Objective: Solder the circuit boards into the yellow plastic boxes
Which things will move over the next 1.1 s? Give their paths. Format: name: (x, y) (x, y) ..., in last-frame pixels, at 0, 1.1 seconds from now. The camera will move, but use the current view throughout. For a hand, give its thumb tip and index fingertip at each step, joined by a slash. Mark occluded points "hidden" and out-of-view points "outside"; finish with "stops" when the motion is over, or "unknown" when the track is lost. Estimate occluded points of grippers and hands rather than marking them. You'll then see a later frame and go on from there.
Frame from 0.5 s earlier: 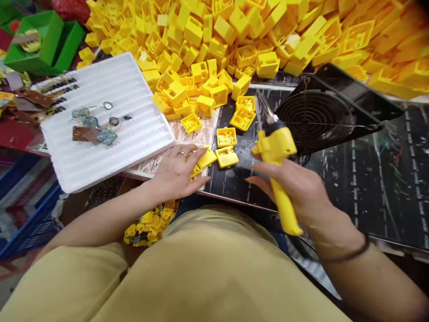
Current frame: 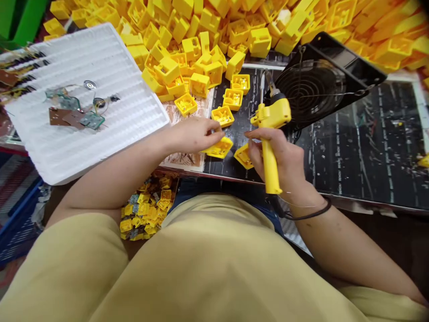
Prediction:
yellow soldering gun: (271, 125) (251, 128)
yellow plastic box: (219, 148) (195, 150)
yellow plastic box: (245, 156) (231, 144)
left hand: (221, 139)/(217, 139) (201, 159)/(186, 143)
right hand: (249, 145)/(246, 136) (233, 160)/(234, 143)

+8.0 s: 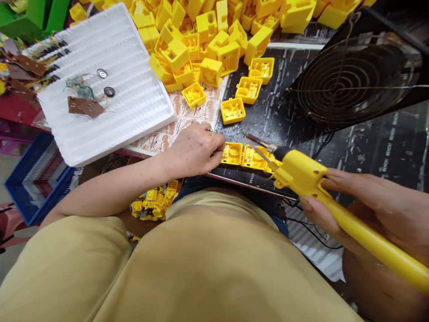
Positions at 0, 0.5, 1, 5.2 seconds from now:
yellow soldering gun: hidden hidden (316, 142) (321, 183)
left hand: (217, 148)/(213, 152) (217, 151)/(211, 142) (114, 115)/(109, 114) (207, 145)/(211, 148)

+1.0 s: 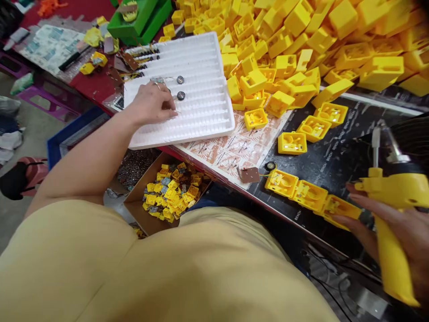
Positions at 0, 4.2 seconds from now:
yellow soldering gun: (392, 201) (407, 251)
left hand: (175, 113)/(171, 110) (271, 167)/(265, 171)
right hand: (336, 210)/(348, 196) (391, 264)/(425, 242)

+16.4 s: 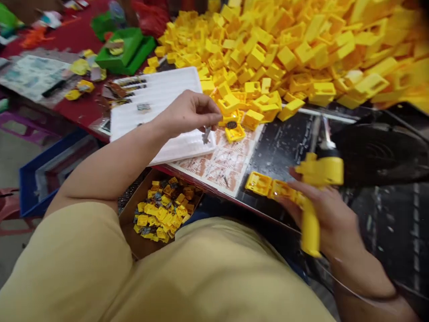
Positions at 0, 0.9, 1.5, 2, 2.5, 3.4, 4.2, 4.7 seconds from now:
yellow soldering gun: hidden (292, 164) (345, 177) (336, 199) (327, 220) (332, 210) (356, 211) (354, 213)
circuit board with wired speaker: (208, 132) (259, 174) hidden hidden hidden hidden hidden hidden
left hand: (220, 119)/(218, 121) (256, 172)/(254, 172) (255, 172)/(254, 173) (257, 175)/(254, 176) (252, 174)/(251, 176) (259, 166)/(255, 168) (258, 166)/(254, 168) (260, 170)/(260, 173)

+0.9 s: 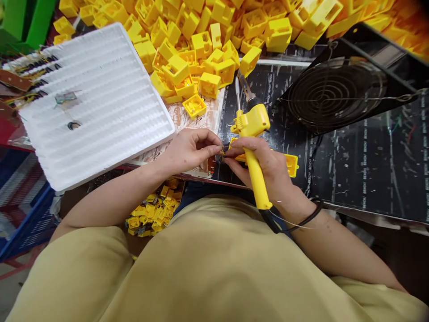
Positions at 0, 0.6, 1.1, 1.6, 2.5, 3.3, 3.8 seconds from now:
yellow soldering gun: (252, 132) (302, 133) (297, 158) (292, 180) (295, 169) (315, 165) (313, 167)
left hand: (221, 150)/(220, 151) (223, 149)/(222, 150) (224, 151)/(222, 154) (220, 151)/(221, 154) (225, 141)/(223, 144) (224, 142)/(222, 144) (227, 145)/(229, 148)
right hand: (226, 159)/(230, 147) (259, 162)/(268, 152) unknown

